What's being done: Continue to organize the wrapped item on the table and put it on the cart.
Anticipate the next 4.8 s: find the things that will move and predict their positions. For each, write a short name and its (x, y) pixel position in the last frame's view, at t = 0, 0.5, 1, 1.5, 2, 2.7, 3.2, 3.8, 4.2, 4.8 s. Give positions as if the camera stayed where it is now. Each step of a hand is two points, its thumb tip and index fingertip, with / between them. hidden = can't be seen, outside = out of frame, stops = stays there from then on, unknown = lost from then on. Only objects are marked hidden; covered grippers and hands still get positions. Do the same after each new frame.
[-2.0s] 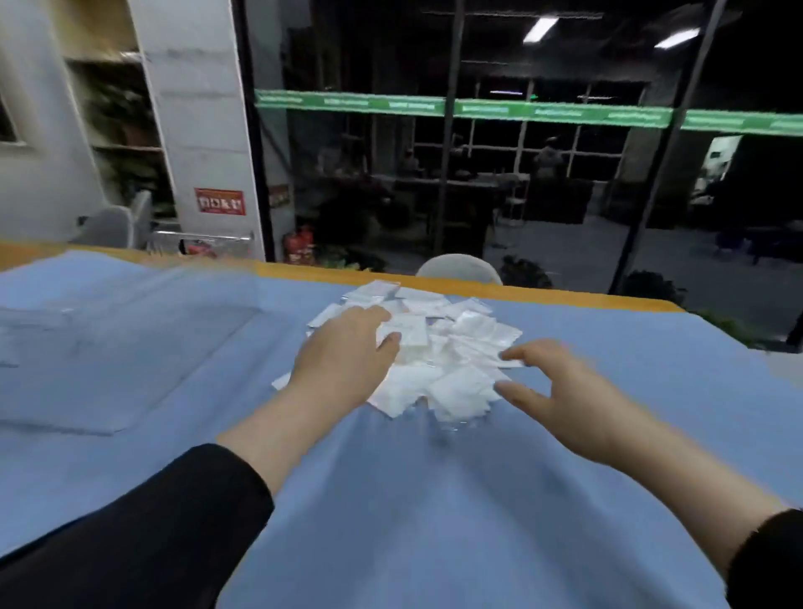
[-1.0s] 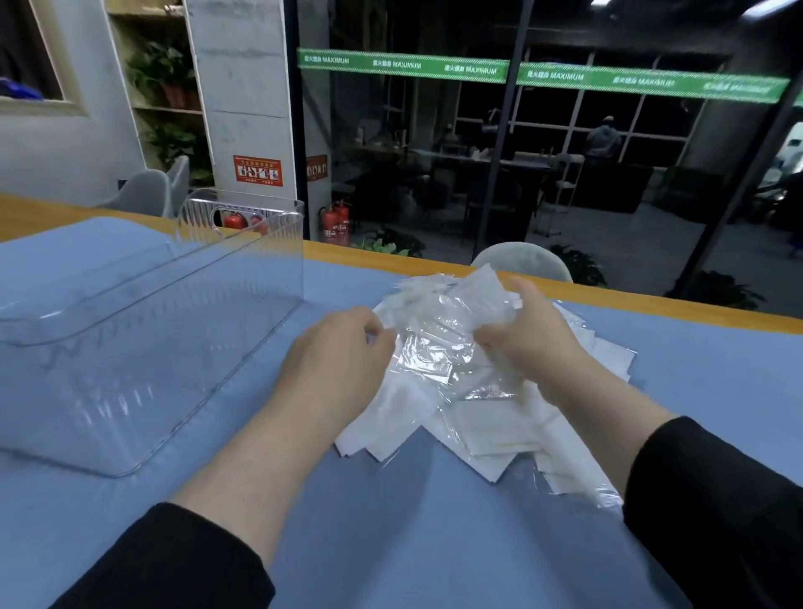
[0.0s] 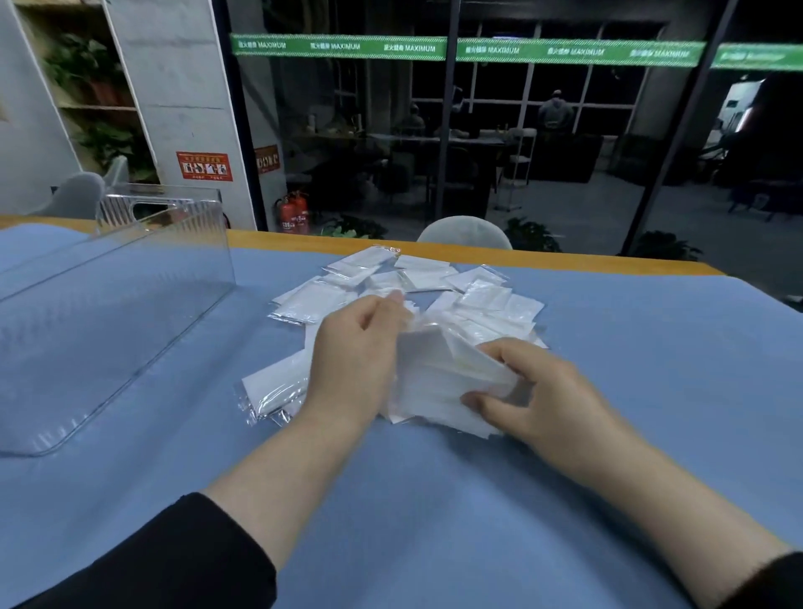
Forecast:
stack of wrapped white napkin packets: (449, 374) (465, 369) (463, 361) (470, 384) (482, 386) (390, 297) (381, 300) (317, 273) (279, 294) (239, 263)
small bunch of wrapped napkins with toothpicks: hidden hidden hidden hidden hidden (485, 381) (481, 394) (437, 385) (407, 377) (368, 381)
left hand: (393, 290)/(408, 327) (406, 305)/(425, 326) (384, 292)/(417, 304) (449, 320)/(453, 330) (487, 355)/(482, 341) (371, 308)/(366, 294) (366, 308)/(359, 284) (299, 282)/(294, 265) (256, 305)/(250, 284) (208, 277)/(209, 255)
right hand: (468, 395)/(466, 370) (503, 376)/(502, 363) (509, 354)/(506, 340) (477, 404)/(483, 349) (511, 399)/(500, 371) (467, 381)/(497, 329) (500, 374)/(494, 350) (474, 346)/(475, 355) (410, 391)/(400, 337) (356, 367)/(368, 360)

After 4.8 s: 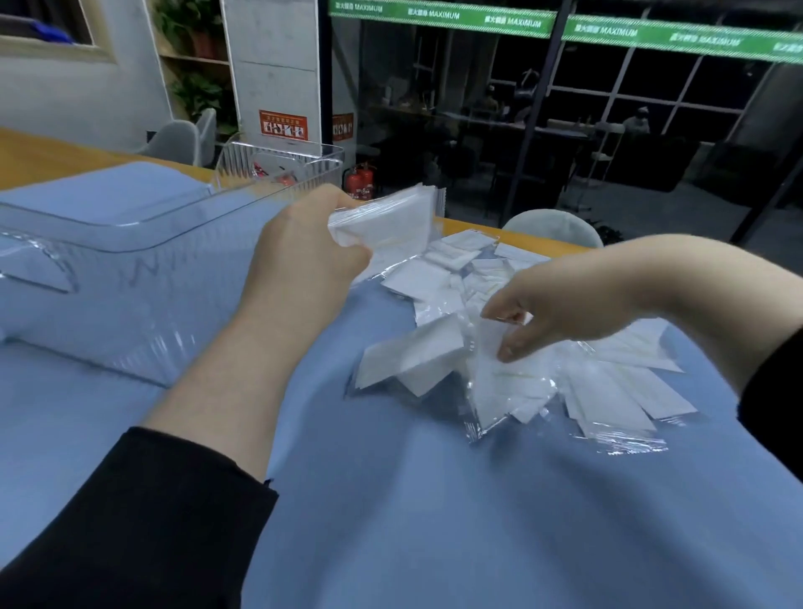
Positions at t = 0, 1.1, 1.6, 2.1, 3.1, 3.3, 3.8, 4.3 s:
stack of wrapped white napkin packets: (389, 229) (370, 221) (373, 220) (389, 231) (651, 441) (643, 443) (761, 373) (790, 363)
small bunch of wrapped napkins with toothpicks: (504, 374) hidden (436, 369) (484, 397) hidden hidden hidden hidden
few wrapped white napkin packets: hidden hidden hidden hidden hidden hidden (730, 314) (627, 340)
left hand: (355, 238)/(360, 216) (341, 232)/(341, 210) (349, 232)/(348, 204) (361, 244)/(362, 219) (669, 351)/(629, 398) (598, 358)/(607, 392) (710, 301)/(706, 315) (691, 354)/(614, 295)

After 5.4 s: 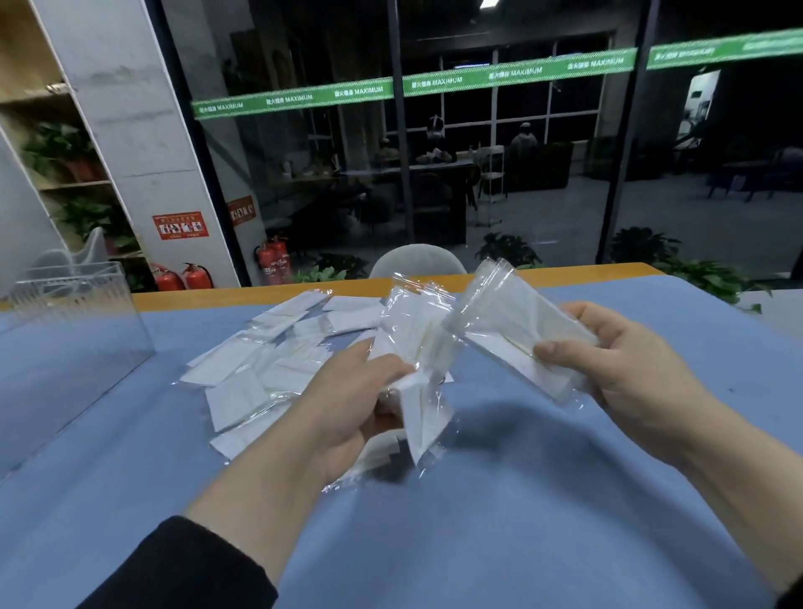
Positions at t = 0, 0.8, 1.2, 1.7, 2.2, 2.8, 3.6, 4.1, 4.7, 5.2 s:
stack of wrapped white napkin packets: (524, 331) (512, 351) (526, 352) (492, 403) (479, 412) (484, 415) (478, 413) (485, 416) (490, 419) (523, 433)
single wrapped napkin with toothpick: (424, 421) (468, 499) (488, 450) hidden hidden hidden hidden hidden hidden hidden
left hand: (416, 371)/(424, 363) (445, 370)/(435, 382) (446, 403)/(455, 353) (469, 377)/(439, 370) (452, 328)/(454, 375) (457, 348)/(440, 395) (452, 345)/(459, 388) (452, 354)/(461, 361) (420, 327)/(463, 343) (481, 355)/(490, 339)
right hand: (535, 351)/(532, 332) (523, 358)/(530, 341) (540, 351)/(552, 325) (505, 380)/(494, 362) (499, 435)/(484, 395) (477, 426)/(475, 350) (481, 421)/(490, 381) (492, 425)/(486, 375) (493, 432)/(491, 390) (548, 450)/(533, 408)

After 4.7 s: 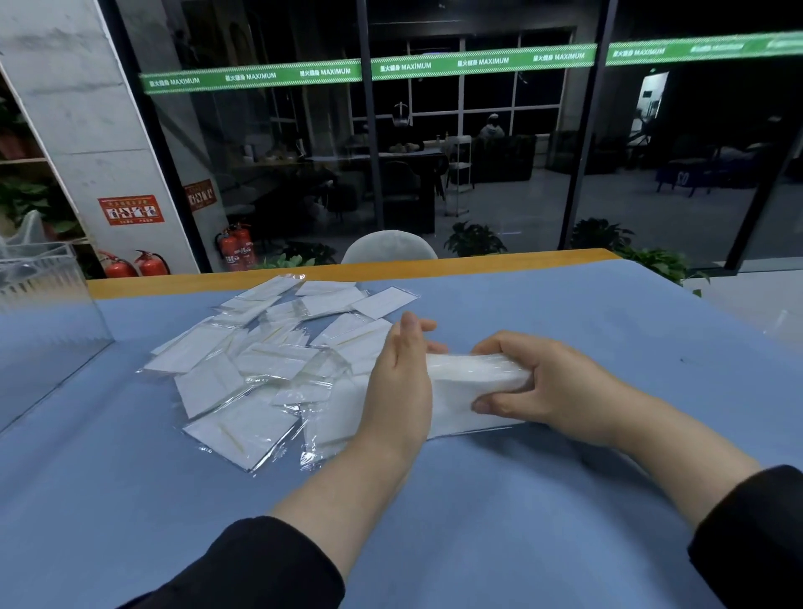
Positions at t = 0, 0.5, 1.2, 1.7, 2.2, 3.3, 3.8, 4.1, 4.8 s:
stack of wrapped white napkin packets: (472, 392) (504, 402) hidden hidden hidden hidden hidden hidden hidden
left hand: (404, 303)/(445, 320) (468, 326)/(472, 314) unknown
right hand: (474, 404)/(472, 365) (526, 418)/(513, 378) unknown

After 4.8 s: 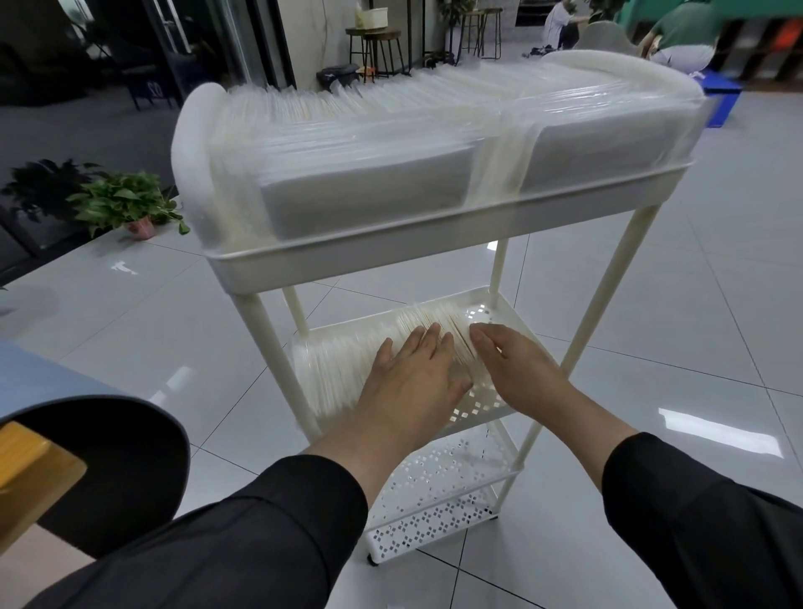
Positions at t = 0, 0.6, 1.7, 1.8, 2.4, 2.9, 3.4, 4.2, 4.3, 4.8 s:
left hand: (464, 372)/(446, 326) (457, 355)/(449, 321) unknown
right hand: (476, 330)/(471, 354) (491, 327)/(482, 309) unknown

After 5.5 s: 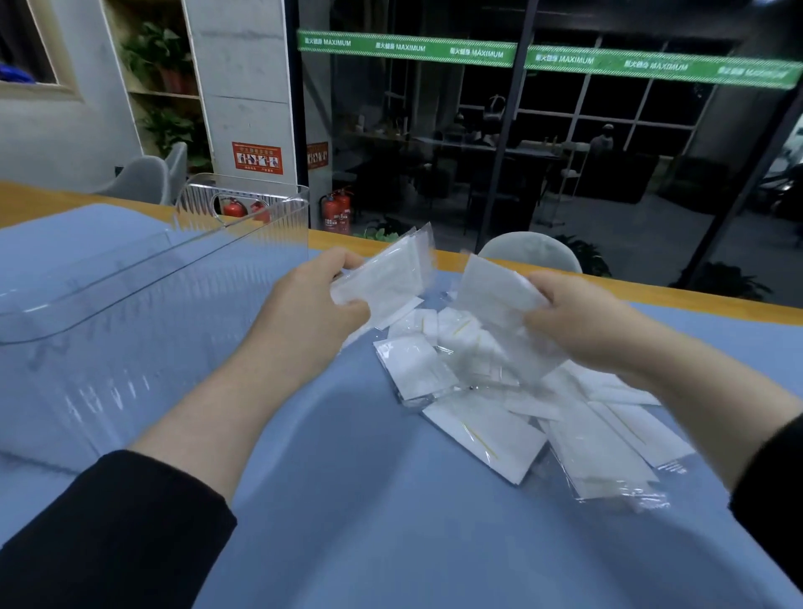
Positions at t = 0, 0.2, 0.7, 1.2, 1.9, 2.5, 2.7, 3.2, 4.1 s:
second stack of wrapped white napkin packets: (383, 279) (409, 299) (498, 380) (500, 383) (409, 297) (402, 273) (447, 284) (749, 509) outside
small bunch of wrapped white napkins: (508, 314) (503, 365) hidden hidden hidden hidden hidden hidden hidden
small bunch of wrapped white napkins: (474, 352) hidden hidden hidden (470, 354) (546, 303) (704, 337) hidden hidden
left hand: (359, 302)/(373, 283) (387, 317)/(405, 294) (490, 337)/(497, 352) (503, 399)/(490, 355) (374, 315)/(381, 305) (371, 298)/(381, 277) (417, 310)/(433, 290) (662, 463)/(701, 451) (798, 458)/(766, 459)
right hand: (533, 318)/(519, 320) (534, 357)/(509, 353) (499, 393)/(511, 333) (514, 382)/(521, 358) (484, 374)/(463, 334) (587, 305)/(585, 320) (720, 338)/(722, 322) (792, 560)/(787, 494) outside

